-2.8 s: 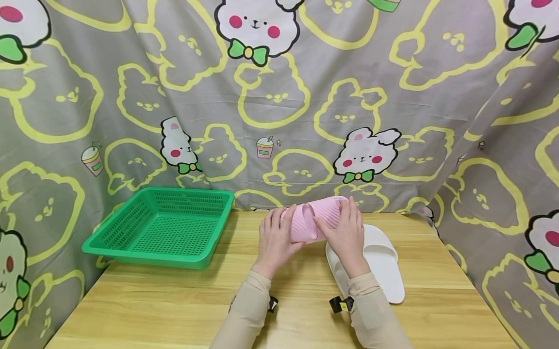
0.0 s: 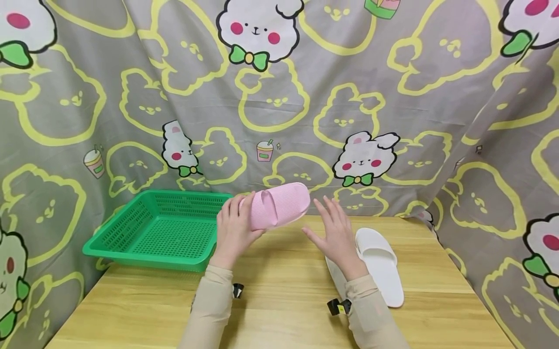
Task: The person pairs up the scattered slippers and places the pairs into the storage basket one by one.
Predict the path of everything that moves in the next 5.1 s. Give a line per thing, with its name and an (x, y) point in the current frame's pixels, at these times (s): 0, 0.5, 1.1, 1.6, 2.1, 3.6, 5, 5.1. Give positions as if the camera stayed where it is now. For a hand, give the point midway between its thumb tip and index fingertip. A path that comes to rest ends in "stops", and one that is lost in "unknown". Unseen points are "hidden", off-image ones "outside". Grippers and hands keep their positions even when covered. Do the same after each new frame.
nested pair of pink slippers: (267, 208) (255, 210) (243, 210) (225, 211) (212, 209) (186, 205) (170, 198) (169, 198)
left hand: (259, 213) (246, 214) (232, 214) (215, 215) (202, 214) (173, 209) (160, 201) (158, 201)
right hand: (311, 216) (304, 220) (294, 226) (287, 232) (283, 235) (257, 245) (221, 256) (219, 257)

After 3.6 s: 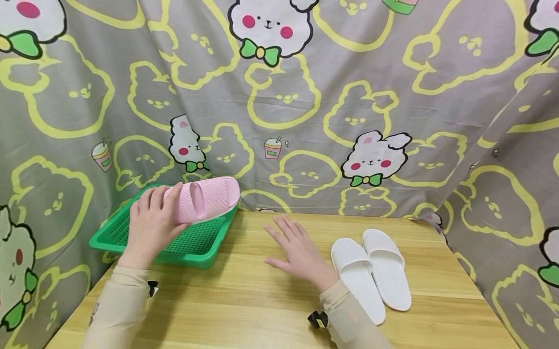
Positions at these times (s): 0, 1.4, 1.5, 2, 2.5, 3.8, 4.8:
nested pair of pink slippers: (194, 202) (178, 194) (177, 194) (175, 194) (179, 197) (186, 203) (192, 209)
left hand: (181, 206) (168, 197) (166, 197) (165, 195) (168, 198) (177, 201) (186, 205)
right hand: (265, 244) (229, 254) (226, 255) (213, 264) (211, 265) (208, 267) unknown

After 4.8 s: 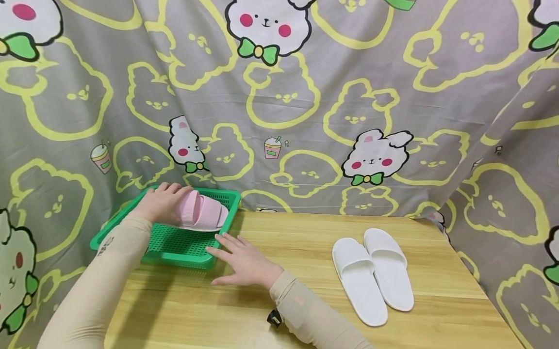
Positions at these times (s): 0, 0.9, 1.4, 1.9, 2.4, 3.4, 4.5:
left hand: (186, 206) (189, 208) (189, 208) (191, 206) (192, 195) (188, 186) (178, 178)

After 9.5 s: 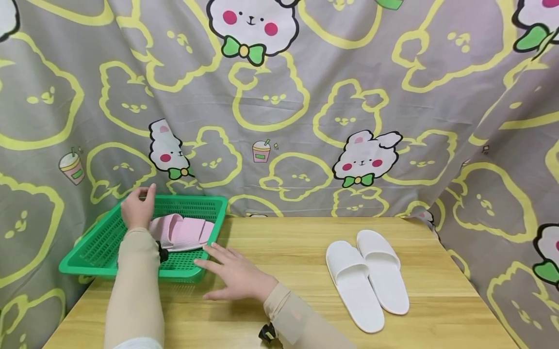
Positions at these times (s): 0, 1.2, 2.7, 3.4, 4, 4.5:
left hand: (148, 188) (163, 179) (172, 180) (185, 184) (196, 185) (209, 193)

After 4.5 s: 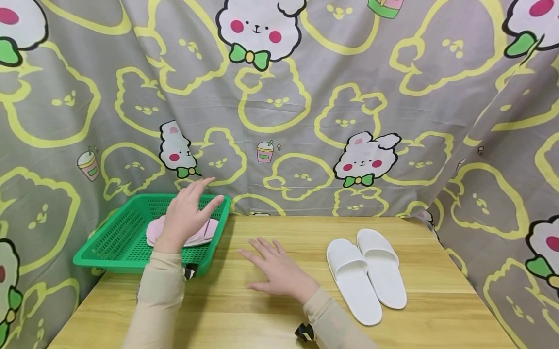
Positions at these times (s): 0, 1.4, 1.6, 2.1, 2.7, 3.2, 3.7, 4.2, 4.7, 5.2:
left hand: (216, 189) (245, 206) (248, 208) (256, 212) (268, 217) (283, 224) (296, 231) (313, 241) (331, 250) (340, 252)
right hand: (242, 270) (280, 267) (285, 266) unknown

